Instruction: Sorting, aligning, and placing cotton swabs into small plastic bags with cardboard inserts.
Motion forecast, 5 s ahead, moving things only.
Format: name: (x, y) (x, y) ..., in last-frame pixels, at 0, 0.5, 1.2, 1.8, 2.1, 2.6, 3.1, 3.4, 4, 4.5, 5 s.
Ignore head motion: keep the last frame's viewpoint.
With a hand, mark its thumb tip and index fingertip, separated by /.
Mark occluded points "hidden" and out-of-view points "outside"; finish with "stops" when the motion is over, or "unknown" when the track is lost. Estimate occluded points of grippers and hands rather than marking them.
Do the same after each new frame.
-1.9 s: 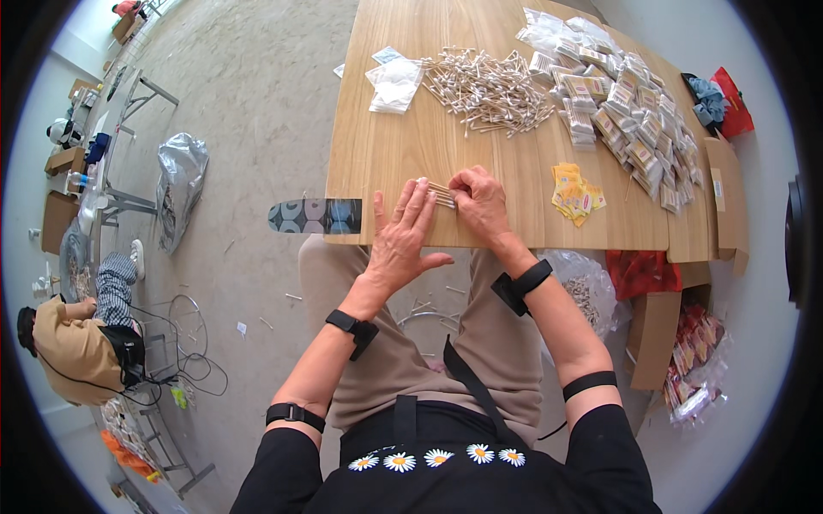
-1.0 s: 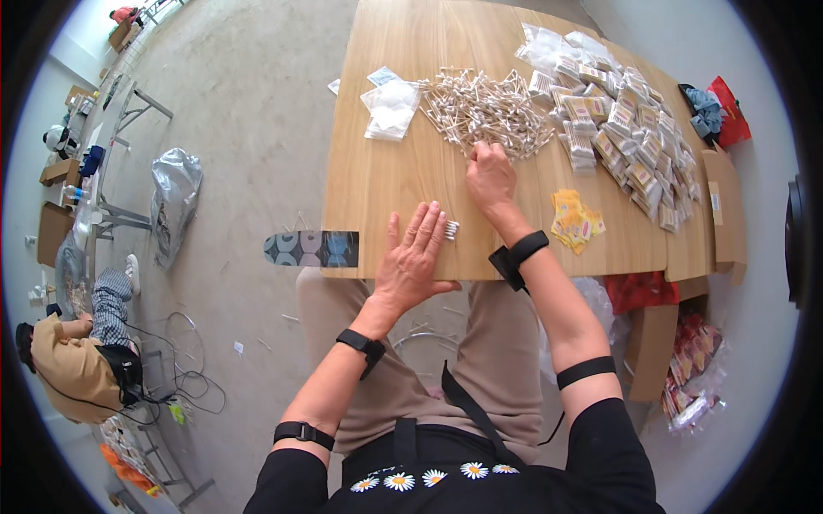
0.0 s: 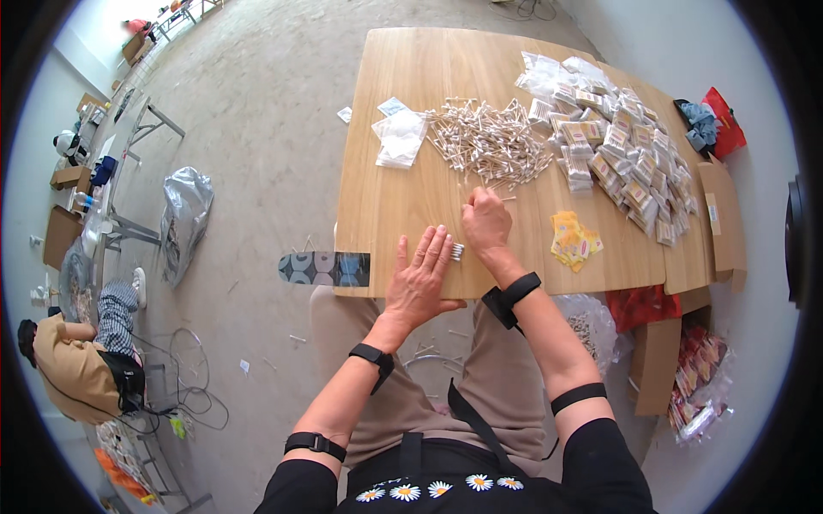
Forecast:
small bunch of cotton swabs: (475, 204) (457, 212) (490, 208) hidden hidden hidden hidden hidden hidden hidden hidden
left hand: (461, 309)/(449, 239) (461, 307)/(447, 238) (459, 305)/(446, 236) (456, 306)/(443, 236) (453, 308)/(438, 239) (421, 315)/(411, 257) (425, 315)/(412, 264) unknown
right hand: (469, 206)/(472, 206) (473, 214)/(471, 213) (503, 207)/(501, 203) (460, 247)/(450, 237) (447, 279)/(449, 240) (439, 311)/(445, 243) unknown

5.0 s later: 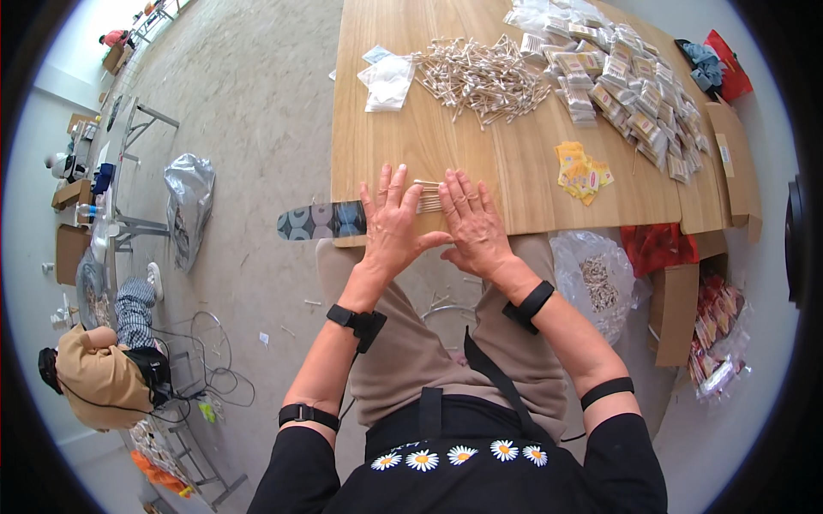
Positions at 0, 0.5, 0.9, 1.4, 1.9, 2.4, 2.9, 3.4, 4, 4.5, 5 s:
left hand: (447, 239)/(418, 183) (465, 261)/(441, 185) (466, 260)/(442, 184) (465, 256)/(442, 184) (462, 256)/(440, 183) (429, 266)/(410, 206) (434, 266)/(413, 214) (436, 257)/(415, 207) (443, 246)/(415, 190) (439, 260)/(424, 182) (464, 254)/(443, 174)
right hand: (447, 253)/(446, 186) (449, 125)/(465, 120) (473, 159)/(472, 156) (467, 173)/(463, 166) (460, 174)/(462, 156) (440, 264)/(441, 188) unknown

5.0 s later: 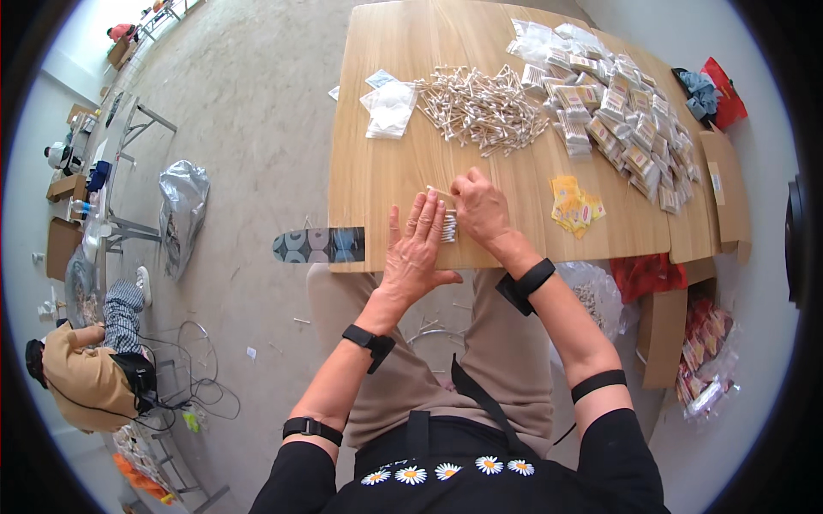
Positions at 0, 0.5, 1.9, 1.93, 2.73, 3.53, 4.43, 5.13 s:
right hand: (454, 198)/(460, 192) (468, 140)/(473, 143) (456, 212)/(455, 209) (459, 208)/(458, 205) (497, 152)/(502, 145) (529, 154)/(530, 152) (462, 177)/(459, 178) (458, 205)/(456, 187)

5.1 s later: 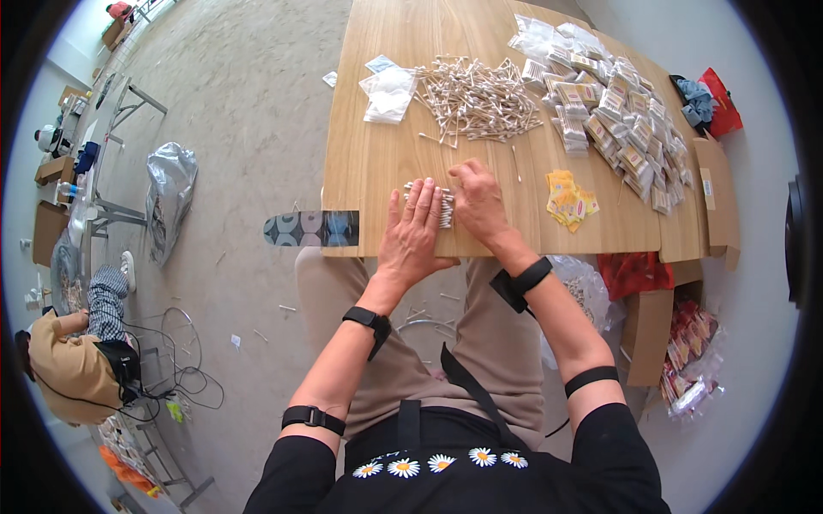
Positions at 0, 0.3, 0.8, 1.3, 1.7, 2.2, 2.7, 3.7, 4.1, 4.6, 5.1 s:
row of aligned cotton swabs: (428, 206) (427, 210) (420, 211) (423, 212) (421, 215) (424, 219) stops
left hand: (454, 265)/(437, 190) (448, 256)/(434, 190) (417, 264)/(404, 190) (424, 260)/(412, 193) (420, 257)/(413, 196) (409, 273)/(400, 231) (415, 271)/(403, 227) (425, 262)/(403, 218) (428, 266)/(406, 222) (431, 263)/(402, 216) (433, 250)/(402, 204)
right hand: (453, 193)/(452, 176) (442, 267)/(447, 195) (431, 261)/(436, 193) (428, 248)/(433, 191) (429, 240)/(429, 194) (431, 236)/(429, 193) unknown

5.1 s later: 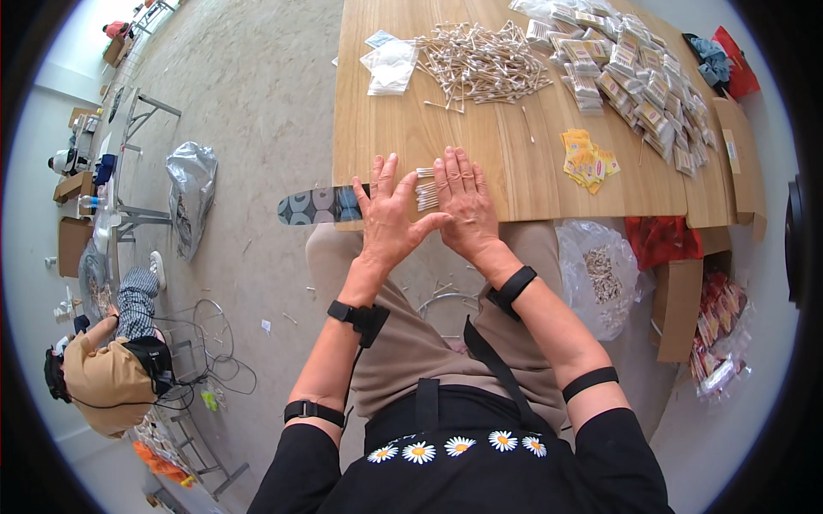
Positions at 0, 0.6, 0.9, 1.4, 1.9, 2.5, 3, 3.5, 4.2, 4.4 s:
row of aligned cotton swabs: (436, 189) (437, 190) (435, 190) (432, 189) (436, 191) (420, 188) (426, 188) (427, 184) (418, 190) (415, 189)
left hand: (449, 219)/(414, 175) (449, 224)/(417, 184) (449, 212)/(417, 174) (420, 170)/(419, 167) (427, 110)/(423, 108) (390, 154)/(405, 140) (436, 227)/(420, 170) (439, 234)/(427, 166) (423, 223)/(406, 168) (425, 222)/(403, 166)

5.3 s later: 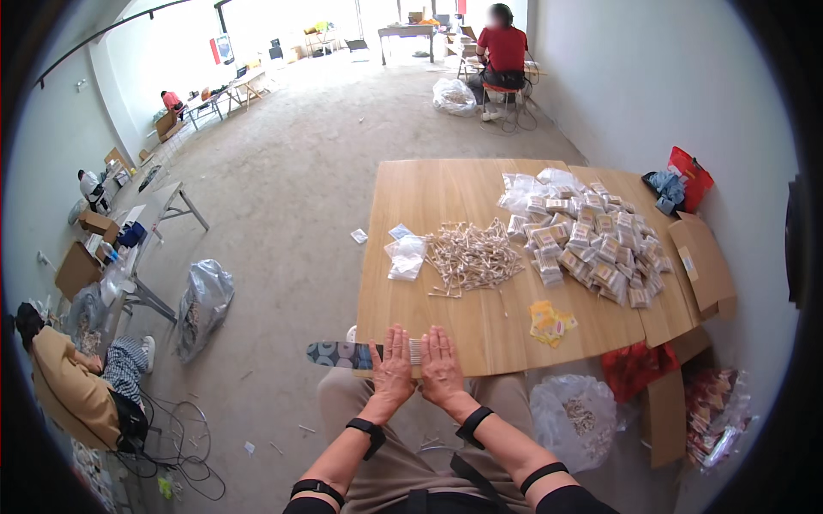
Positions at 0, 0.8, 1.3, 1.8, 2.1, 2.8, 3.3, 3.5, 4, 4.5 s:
yellow cardboard insert: hidden hidden hidden hidden (563, 324) (563, 322) (579, 320) (580, 314) (431, 349) (430, 348)
right hand: (423, 375)/(427, 337) (443, 371)/(440, 334) (550, 329)/(565, 323) (544, 331)/(559, 320) (556, 321)/(561, 320) (563, 318)/(561, 318) (580, 317)/(578, 320) (580, 315)/(580, 314) (431, 349)/(432, 341) (435, 352)/(441, 327)

